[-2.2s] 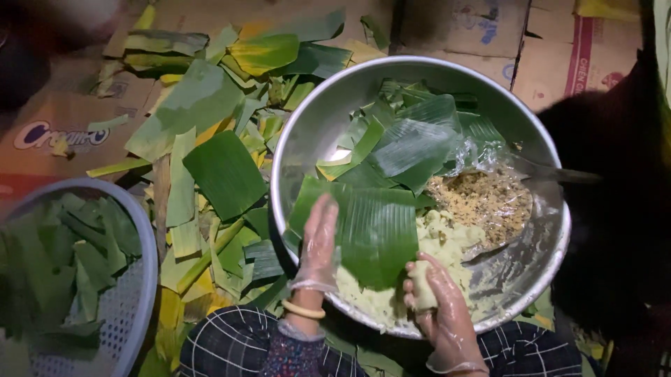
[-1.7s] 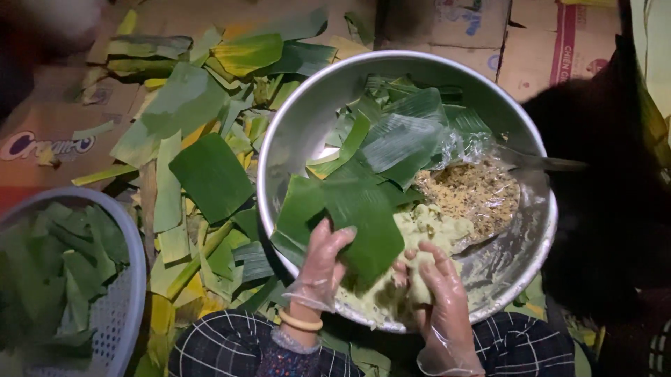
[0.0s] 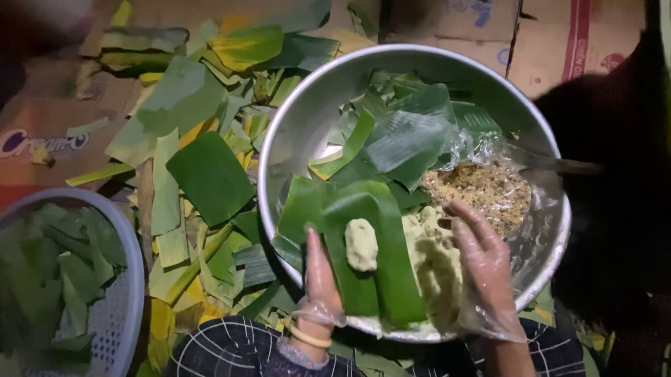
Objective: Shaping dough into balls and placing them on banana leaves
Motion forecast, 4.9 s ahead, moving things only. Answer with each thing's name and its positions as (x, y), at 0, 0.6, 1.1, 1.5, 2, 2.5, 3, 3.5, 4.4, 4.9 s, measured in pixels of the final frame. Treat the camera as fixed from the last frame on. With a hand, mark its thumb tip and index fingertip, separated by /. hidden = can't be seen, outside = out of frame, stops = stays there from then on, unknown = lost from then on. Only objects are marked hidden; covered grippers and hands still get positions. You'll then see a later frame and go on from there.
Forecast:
pale dough ball: (361, 244) (365, 248) (424, 233) (436, 279) (437, 276) (434, 263) (384, 270) (386, 269) (397, 267) (394, 267)
narrow yellow-tipped banana leaf strip: (350, 147) (350, 147) (350, 147) (350, 147) (375, 117) (376, 256) (373, 245) (377, 235) (382, 251) (375, 246)
left hand: (307, 234)/(324, 231) (336, 229)/(344, 225) (346, 228)/(338, 231) (341, 162)/(337, 145) (351, 142)/(356, 140) (365, 240)/(368, 240) (397, 222)/(394, 213) (255, 182)/(247, 174) (378, 234)/(363, 233) (371, 242)/(326, 232)
right hand: (451, 227)/(447, 204) (360, 273)/(364, 219) (434, 242)/(427, 215) (445, 260)/(423, 253) (445, 260)/(426, 252) (438, 257)/(429, 235) (376, 272)/(370, 251) (380, 270)/(371, 251) (392, 267)/(399, 235) (391, 284)/(406, 249)

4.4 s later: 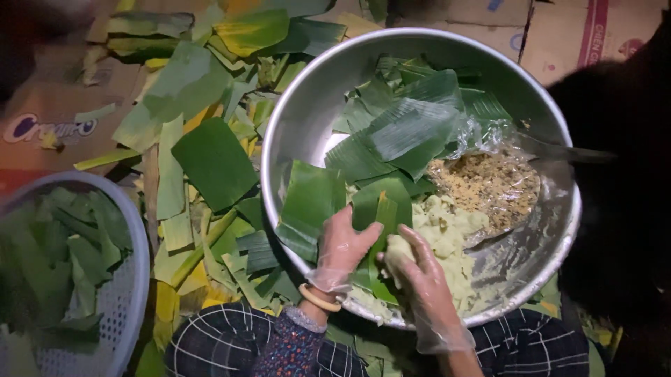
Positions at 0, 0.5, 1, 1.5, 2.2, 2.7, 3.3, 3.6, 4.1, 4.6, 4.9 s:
pale dough ball: (398, 257) (395, 256) (375, 243) (382, 250) (362, 242) (368, 240) (367, 245) (370, 239) (371, 236) (387, 266) (381, 259)
broad green banana leaf wrapper: (377, 236) (369, 237) (380, 247) (392, 264) (387, 246) (391, 234) (377, 248) (374, 234) (379, 239) (406, 272) (403, 267)
narrow yellow-tipped banana leaf strip: (384, 241) (376, 234) (376, 226) (385, 282) (380, 260) (385, 250) (378, 279) (374, 218) (379, 221) (405, 269) (394, 256)
left hand: (380, 224)/(366, 223) (372, 231)/(327, 222) (350, 217)/(368, 215) (365, 219)/(387, 230) (339, 224)/(340, 229) (340, 211)/(357, 221) (350, 223)/(355, 226) (354, 216)/(361, 237) (357, 217)/(347, 238) (412, 255)/(410, 239) (408, 244)/(363, 237)
right hand: (393, 256)/(401, 225) (392, 273)/(407, 237) (384, 262)/(394, 214) (391, 254)/(380, 229) (480, 180)/(467, 174) (456, 188)/(450, 178) (379, 252)/(375, 221) (393, 284)/(365, 247) (405, 291)/(375, 247) (427, 241)/(410, 225) (436, 207)/(430, 190)

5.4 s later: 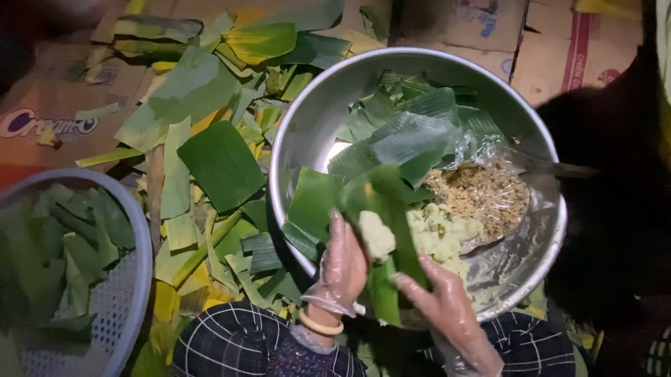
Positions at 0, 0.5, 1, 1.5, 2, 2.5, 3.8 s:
pale dough ball: (375, 235) (379, 253) (371, 259) (379, 250) hidden hidden hidden
broad green banana leaf wrapper: (386, 241) (390, 255) (371, 246) (376, 243) (357, 253) (354, 243) (338, 240)
narrow yellow-tipped banana leaf strip: (382, 267) (392, 288) (349, 219) (355, 213) hidden hidden hidden
left hand: (304, 224)/(359, 217) (346, 221)/(372, 255) (364, 220)/(348, 232) (364, 224)/(356, 226) (341, 228)/(343, 229) (370, 238)/(380, 240) (316, 220)/(324, 215)
right hand: (396, 282)/(417, 251) (412, 294)/(430, 242) (382, 288)/(412, 248) (383, 272)/(395, 225) (362, 270)/(363, 240) (370, 266)/(357, 231) (567, 306)/(567, 286)

